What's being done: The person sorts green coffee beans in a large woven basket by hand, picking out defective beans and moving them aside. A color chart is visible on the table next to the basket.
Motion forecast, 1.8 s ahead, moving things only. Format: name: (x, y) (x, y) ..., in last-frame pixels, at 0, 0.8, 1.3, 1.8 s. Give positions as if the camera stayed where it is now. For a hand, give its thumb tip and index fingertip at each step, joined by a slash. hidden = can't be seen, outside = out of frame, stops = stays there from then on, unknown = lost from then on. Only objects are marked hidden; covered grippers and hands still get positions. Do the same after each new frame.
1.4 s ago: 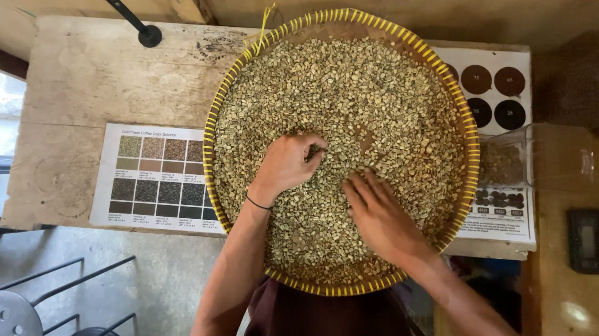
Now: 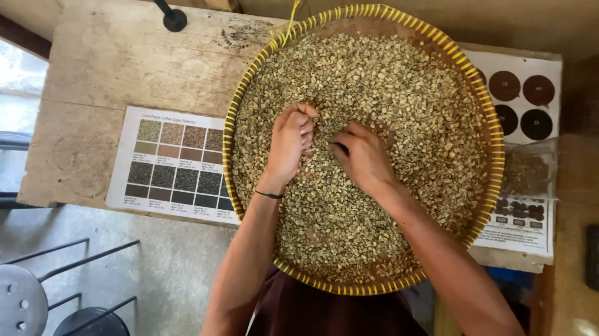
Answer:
small handful of green coffee beans: (310, 126) (334, 137) (336, 147) (326, 143)
left hand: (305, 118)/(315, 116) (331, 120)/(341, 130) (331, 119)/(351, 143) (337, 148)/(343, 145)
right hand: (332, 149)/(331, 143) (342, 153)/(340, 148) (351, 145)/(338, 133) (370, 140)/(364, 134)

